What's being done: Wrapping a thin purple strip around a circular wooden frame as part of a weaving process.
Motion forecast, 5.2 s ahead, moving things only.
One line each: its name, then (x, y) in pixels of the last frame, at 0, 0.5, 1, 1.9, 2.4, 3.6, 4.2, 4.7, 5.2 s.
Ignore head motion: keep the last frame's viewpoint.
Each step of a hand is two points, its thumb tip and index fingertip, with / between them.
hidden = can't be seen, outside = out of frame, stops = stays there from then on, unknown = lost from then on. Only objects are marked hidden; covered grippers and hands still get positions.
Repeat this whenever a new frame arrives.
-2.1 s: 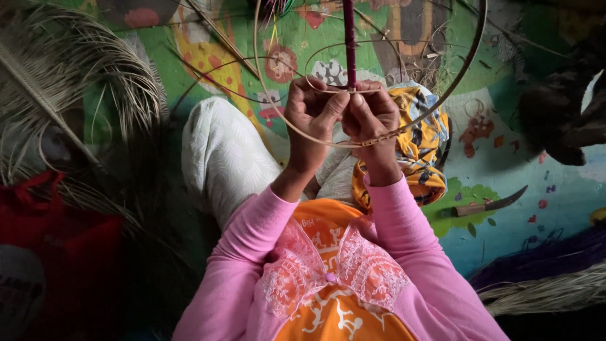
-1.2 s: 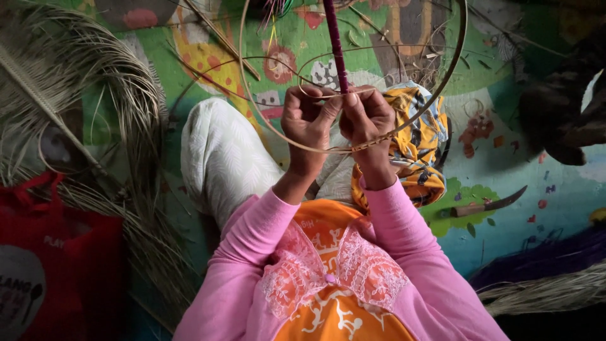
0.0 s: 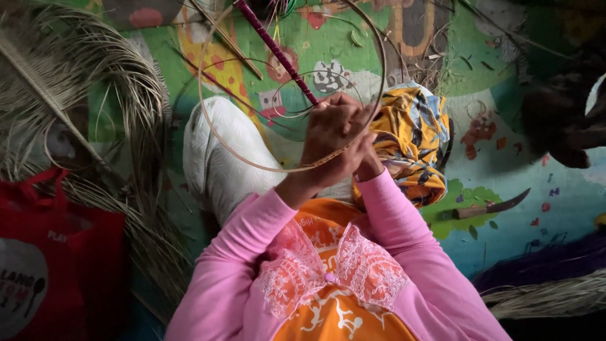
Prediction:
wooden hoop frame with purple-wrapped stem: (282, 59) (280, 55) (284, 56) (291, 55) (300, 54) (337, 44) (276, 51) (333, 52) (281, 99)
thin purple strip: (229, 90) (225, 89) (227, 88) (229, 92) (232, 93) (230, 95) (250, 112) (264, 110) (351, 120)
left hand: (373, 129)/(374, 109) (309, 108)/(314, 108) (306, 109)/(306, 111) (318, 104)/(314, 113) (321, 99)/(318, 105) (336, 95)/(334, 94) (332, 93)/(342, 99) (318, 121)/(320, 135) (342, 113)/(337, 114)
right hand: (325, 101)/(324, 102) (322, 102)/(322, 107) (328, 103)/(328, 109) (331, 103)/(329, 108) (332, 99)/(329, 104) (352, 83)/(346, 90) (325, 111)/(331, 111) (356, 95)/(355, 107) (331, 121)/(347, 132)

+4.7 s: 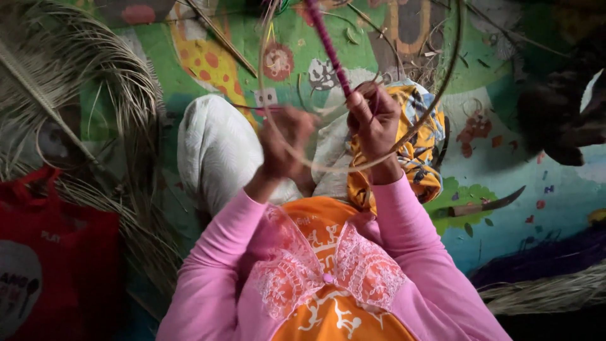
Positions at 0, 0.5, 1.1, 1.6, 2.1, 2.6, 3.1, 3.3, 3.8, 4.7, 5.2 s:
wooden hoop frame with purple-wrapped stem: (329, 49) (277, 96) (320, 65) (390, 34) (320, 45) (333, 42) (388, 29) (427, 16) outside (408, 17) (390, 17)
thin purple strip: (260, 108) (348, 118) (304, 80) (351, 80) (265, 53) (198, 57) (356, 92) (378, 95) (403, 68) (346, 119) (318, 142)
left hand: (314, 118)/(317, 133) (339, 110)/(334, 111) (278, 54)/(278, 72) (213, 38)/(191, 33) (345, 103)/(349, 92) (349, 96)/(344, 96) (353, 104)/(352, 105) (354, 123)/(350, 122) (261, 117)/(253, 114) (370, 78)/(370, 83) (374, 68)/(372, 61)
right hand: (353, 92)/(352, 104) (328, 119)/(343, 129) (357, 113)/(358, 110) (396, 86)/(392, 88) (352, 97)/(358, 97) (356, 100)/(362, 105) (375, 83)/(376, 87) (409, 65)/(407, 64) (502, 40)/(507, 29) (390, 71)/(388, 66) (379, 74)/(378, 68)

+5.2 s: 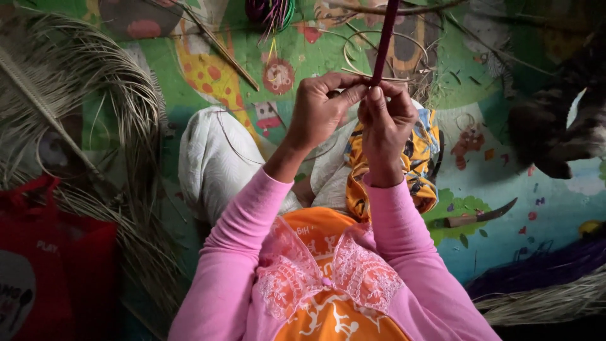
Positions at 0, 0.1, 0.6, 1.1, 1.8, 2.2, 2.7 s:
wooden hoop frame with purple-wrapped stem: (386, 38) (387, 37) (375, 34) (359, 36) (353, 33) (356, 36) (362, 36)
thin purple strip: (317, 154) (316, 151) (266, 96) (258, 100) (248, 108) (239, 111) (244, 110)
left hand: (371, 86)/(369, 79) (369, 87)/(369, 83) (362, 86)/(365, 83) (359, 85)/(359, 82) (344, 81)/(341, 83) (343, 84)/(342, 91) (346, 87)/(343, 88)
right hand: (376, 90)/(375, 84) (375, 90)/(373, 83) (371, 88)/(374, 83) (361, 98)/(344, 123) (354, 96)/(346, 106) (344, 102)/(345, 104) (354, 98)/(350, 100)

